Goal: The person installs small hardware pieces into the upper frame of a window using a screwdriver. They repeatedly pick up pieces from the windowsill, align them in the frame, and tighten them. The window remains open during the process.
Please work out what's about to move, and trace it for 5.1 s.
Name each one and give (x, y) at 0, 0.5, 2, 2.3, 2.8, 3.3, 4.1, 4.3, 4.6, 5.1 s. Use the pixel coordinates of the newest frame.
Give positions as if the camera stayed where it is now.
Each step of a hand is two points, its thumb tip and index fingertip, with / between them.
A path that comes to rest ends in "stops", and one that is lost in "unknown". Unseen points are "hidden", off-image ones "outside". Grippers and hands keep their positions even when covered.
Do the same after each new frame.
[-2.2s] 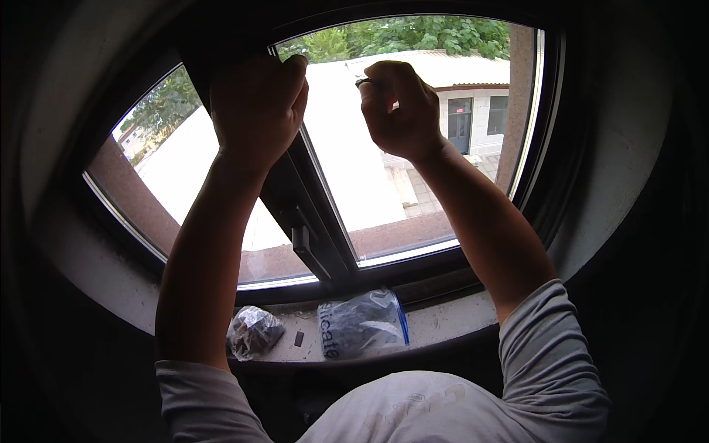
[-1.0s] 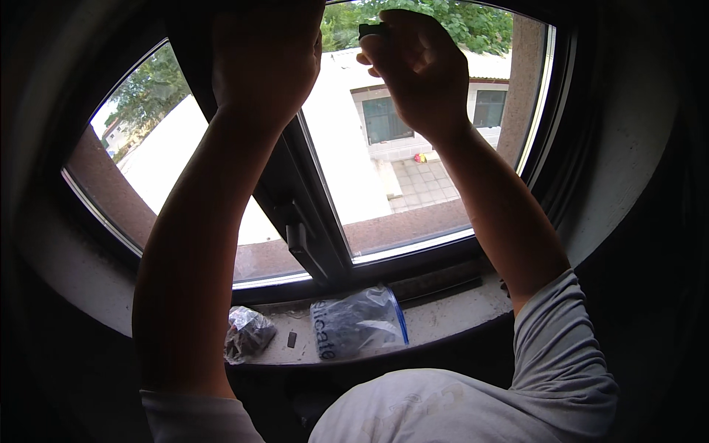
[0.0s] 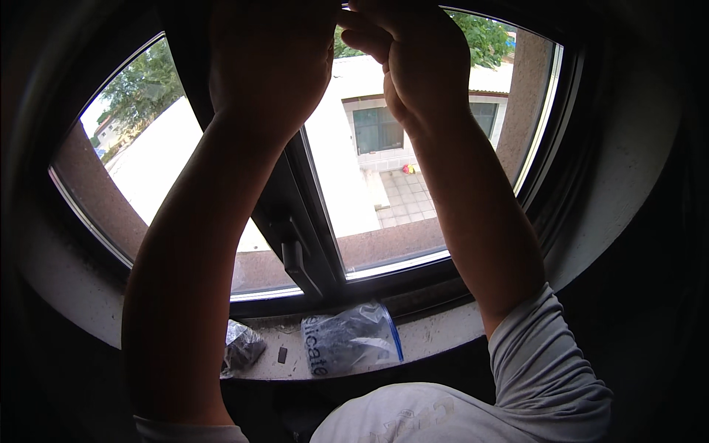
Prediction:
small black plastic block: hidden hidden (368, 32) (364, 41) (358, 57) (382, 52) (422, 46) (415, 47) stops
left hand: (338, 11)/(347, 4) (321, 30)/(322, 4) (344, 43)/(319, 60) (347, 47)/(317, 75) (341, 47)/(322, 67) (343, 46)/(328, 53) (357, 47)/(346, 32) (365, 43)/(361, 29) (352, 32)/(357, 10) (368, 22)/(363, 13)
right hand: (384, 5)/(379, 1) (377, 4)/(386, 2) (369, 38)/(373, 48) (358, 48)/(363, 57) (351, 63)/(358, 64) (347, 69)/(349, 57) (408, 59)/(420, 53) (405, 55)/(413, 55) stops

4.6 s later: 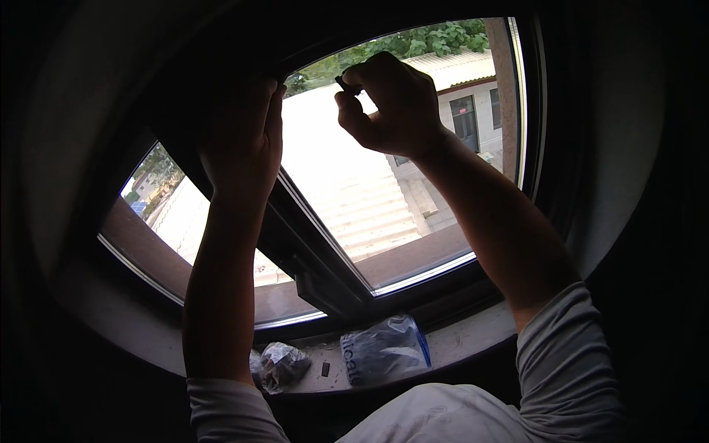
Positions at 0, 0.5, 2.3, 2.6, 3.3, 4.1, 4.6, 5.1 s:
small dark wedge shim: (325, 369) (325, 369) (325, 369) (325, 369) (324, 366) (268, 128) hidden hidden
left hand: (287, 95)/(281, 77) (296, 81)/(287, 77) (297, 85)/(294, 70) (257, 225)/(248, 215) (332, 366)/(326, 364) (275, 154)/(266, 139) (292, 91)/(289, 79) (293, 77)/(289, 72)
right hand: (343, 95)/(352, 87) (344, 97)/(351, 88) (346, 94)/(355, 87) (358, 76)/(359, 72) (361, 71)/(362, 70) (349, 96)/(354, 87) (344, 100)/(355, 94) (345, 98)/(352, 93)

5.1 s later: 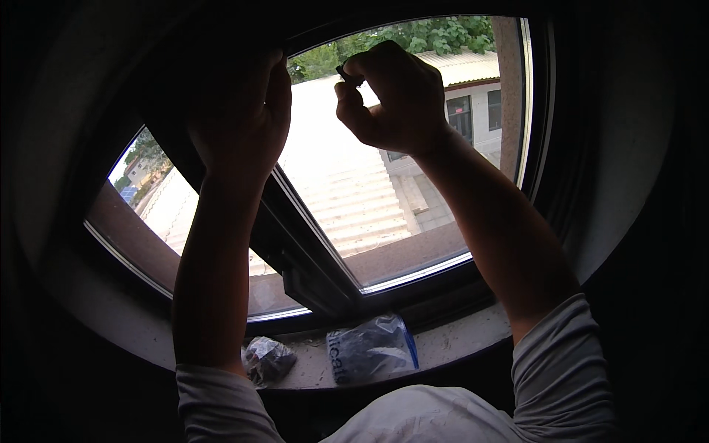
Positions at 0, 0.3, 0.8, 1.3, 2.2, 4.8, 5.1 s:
small black plastic block: (348, 74) (348, 75) (350, 73) (355, 57) hidden hidden hidden
small dark wedge shim: hidden hidden hidden hidden hidden (260, 375) (235, 370)
left hand: (290, 61)/(285, 55) (290, 63)/(289, 53) (291, 60)/(288, 45) (294, 73)/(284, 51) (304, 73)/(284, 50) (267, 379)/(260, 378) (238, 371)/(235, 372)
right hand: (343, 87)/(352, 82) (344, 82)/(352, 74) (345, 85)/(351, 78) (340, 72)/(347, 61) (325, 56)/(320, 45) unknown

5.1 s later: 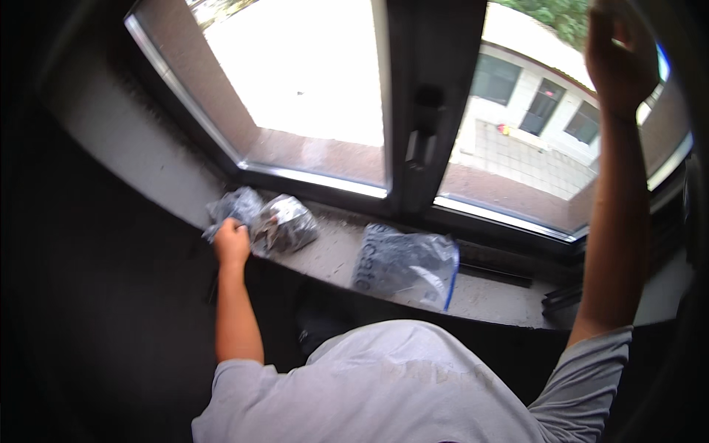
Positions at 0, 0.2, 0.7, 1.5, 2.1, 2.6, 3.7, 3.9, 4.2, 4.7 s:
small dark wedge shim: (239, 225) (217, 161) hidden hidden hidden hidden hidden hidden hidden hidden
left hand: (242, 227)/(238, 227) (209, 172)/(214, 157) unknown
right hand: (605, 2)/(603, 3) (594, 2)/(597, 3) outside/(589, 9) outside outside/(582, 6) (585, 0)/(589, 3) stops

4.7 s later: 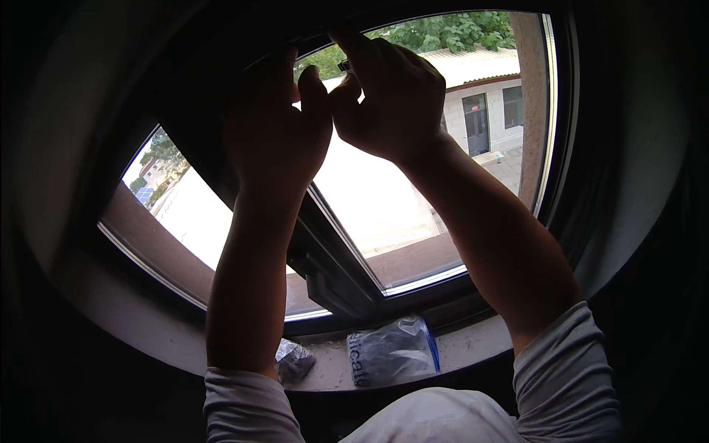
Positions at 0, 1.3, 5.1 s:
left hand: (315, 74)/(301, 51) (317, 73)/(311, 34) (326, 341)/(327, 341)

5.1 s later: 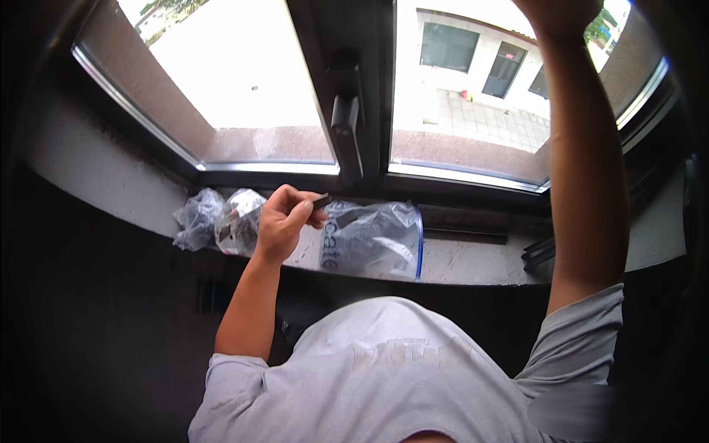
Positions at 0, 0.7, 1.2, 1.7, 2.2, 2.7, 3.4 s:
small dark wedge shim: (319, 203) outside hidden hidden hidden hidden hidden
left hand: (306, 206)/(307, 206) outside unknown

